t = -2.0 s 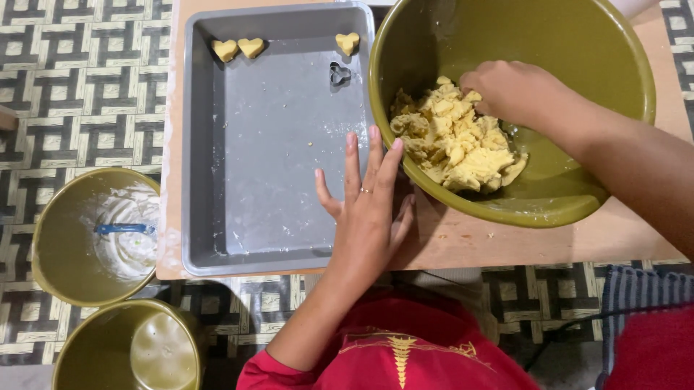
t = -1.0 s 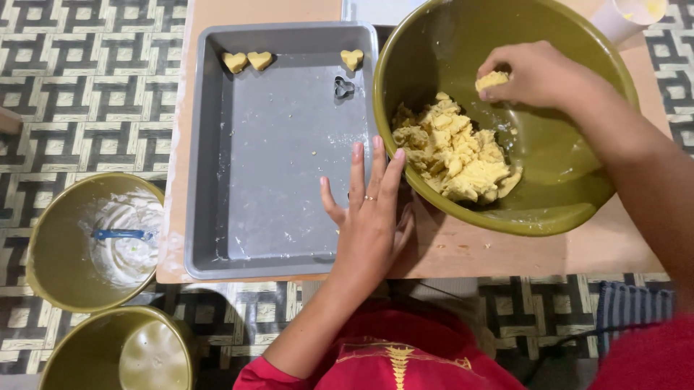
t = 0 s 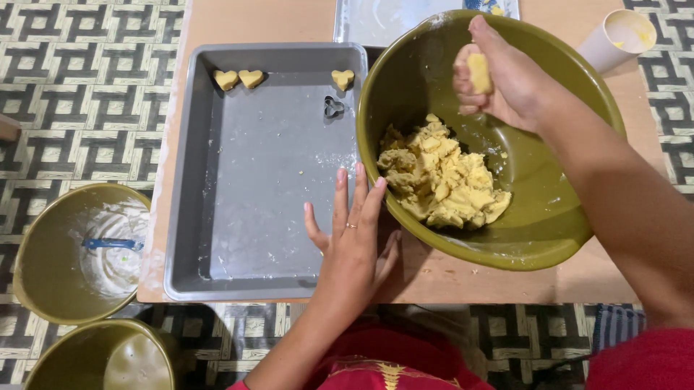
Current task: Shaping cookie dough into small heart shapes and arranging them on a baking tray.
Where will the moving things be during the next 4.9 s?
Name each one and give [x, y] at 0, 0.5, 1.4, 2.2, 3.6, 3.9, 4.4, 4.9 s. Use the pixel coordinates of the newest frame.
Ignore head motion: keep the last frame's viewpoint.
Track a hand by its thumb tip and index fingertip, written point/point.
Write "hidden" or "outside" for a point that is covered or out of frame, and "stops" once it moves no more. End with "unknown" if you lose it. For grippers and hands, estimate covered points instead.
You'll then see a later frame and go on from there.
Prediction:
small piece of yellow cookie dough: [478, 73] [481, 71] [489, 59] [461, 56] [486, 58] [483, 61] [467, 64] [466, 70]
right hand: [471, 22]/[459, 75] [468, 34]/[460, 70] [486, 17]/[464, 63] [467, 39]/[442, 48] [479, 24]/[465, 47] [489, 14]/[460, 55] [453, 51]/[445, 59] [461, 37]/[442, 66]

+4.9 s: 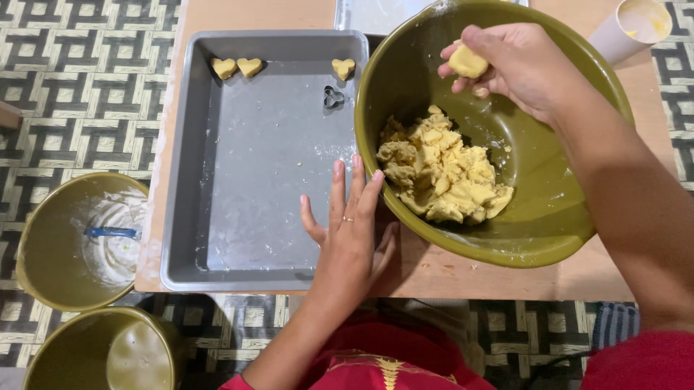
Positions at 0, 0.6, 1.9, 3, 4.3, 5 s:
small piece of yellow cookie dough: [468, 61] [466, 56] [461, 72] [461, 90] [461, 73] [436, 88]
left hand: [390, 226]/[380, 177] [390, 226]/[380, 176] [390, 227]/[380, 177] [388, 227]/[381, 177] [389, 231]/[379, 178] [325, 240]/[320, 209]
right hand: [464, 25]/[444, 57] [445, 74]/[441, 56] [452, 67]/[445, 58] [448, 73]/[448, 78] [454, 85]/[449, 57] [424, 76]/[424, 72]

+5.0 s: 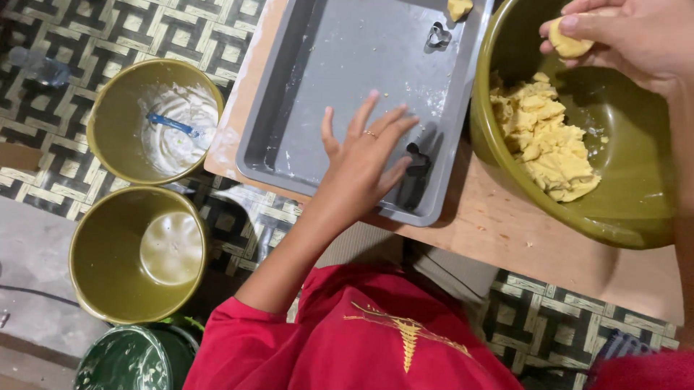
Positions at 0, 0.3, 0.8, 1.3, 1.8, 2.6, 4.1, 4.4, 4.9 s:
small piece of yellow cookie dough: [569, 37] [582, 18] [592, 13] outside outside outside outside outside outside
heart-shaped metal cookie cutter: [416, 159] [418, 160] [417, 151] outside outside outside outside stops
left hand: [408, 160]/[416, 125] [411, 159]/[417, 141] [411, 153]/[429, 115] outside outside outside outside outside outside
right hand: [563, 19]/[561, 17] outside outside outside outside outside outside outside outside

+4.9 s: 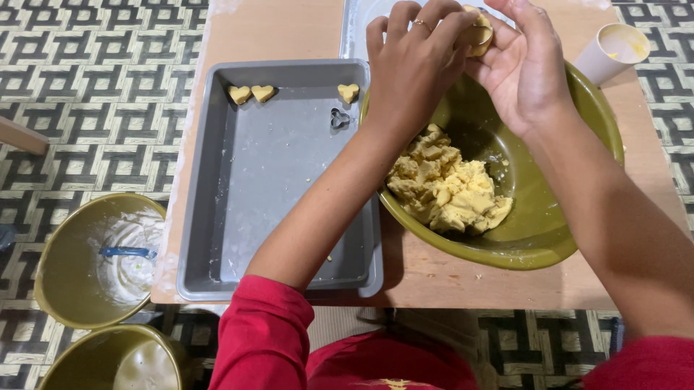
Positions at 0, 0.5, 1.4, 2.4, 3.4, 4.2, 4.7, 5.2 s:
left hand: [466, 34]/[466, 22] [473, 37]/[483, 18] [484, 63]/[505, 16] [465, 39]/[462, 9] [461, 40]/[455, 14] [460, 44]/[456, 11] [459, 45]/[463, 20] [453, 43]/[448, 10]
right hand: [513, 8]/[487, 2] [513, 1]/[490, 5] outside [512, 3]/outside [485, 28]/[491, 3] [470, 41]/outside [485, 20]/[491, 10] [474, 41]/outside

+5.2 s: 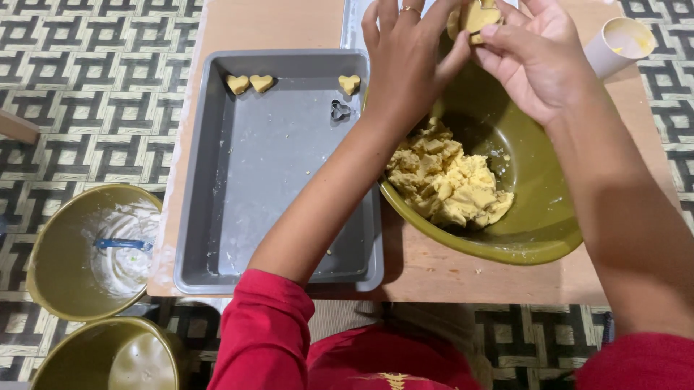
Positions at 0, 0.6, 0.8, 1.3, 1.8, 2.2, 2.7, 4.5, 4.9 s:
small piece of yellow cookie dough: [480, 19] [479, 19] [480, 19] [478, 29] [474, 21] [487, 28] [479, 21] hidden [268, 73]
heart-shaped metal cookie cutter: [483, 19] [480, 19] [481, 19] [479, 29] [475, 21] [488, 28] [481, 22] [192, 193] [227, 216]
left hand: [462, 34]/outside [472, 37]/[458, 2] [474, 36]/[458, 4] [478, 48]/[458, 17] [473, 39]/[453, 6] [485, 47]/[466, 7] [474, 42]/outside [197, 206]/[182, 188] [226, 229]/[214, 210]
right hand: [484, 32]/outside [479, 49]/outside [501, 27]/outside [498, 12]/outside [495, 51]/[493, 11] [497, 43]/outside [488, 62]/[476, 48] [239, 31]/[246, 27] [268, 73]/[269, 72]

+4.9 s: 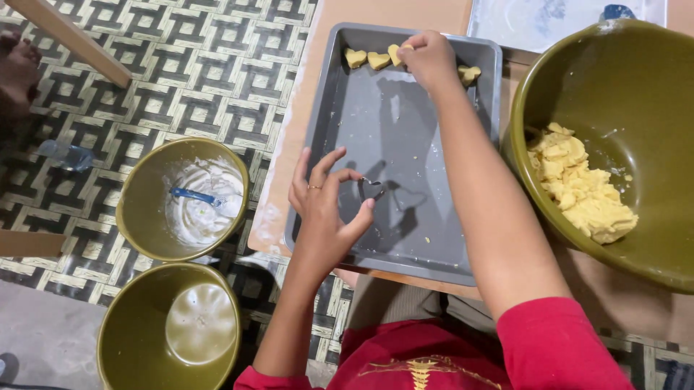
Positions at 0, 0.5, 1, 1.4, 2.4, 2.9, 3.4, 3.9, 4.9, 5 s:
heart-shaped metal cookie cutter: [372, 191] [368, 188] [368, 187] [368, 186] [368, 185] [368, 185] [431, 206] [474, 225] [491, 211] [491, 211]
left hand: [369, 204]/[360, 183] [367, 204]/[359, 182] [367, 203]/[358, 182] [367, 203]/[358, 182] [367, 201]/[358, 181] [367, 201]/[358, 180] [423, 218]/[410, 197] [470, 236]/[462, 197] [560, 274]/[593, 223] [558, 273]/[593, 223]
right hand: [402, 54]/[401, 53] [411, 53]/[405, 57] [412, 62]/[412, 54] [411, 59]/[411, 56] [388, 64]/[393, 60] [392, 59]/[392, 61] unknown

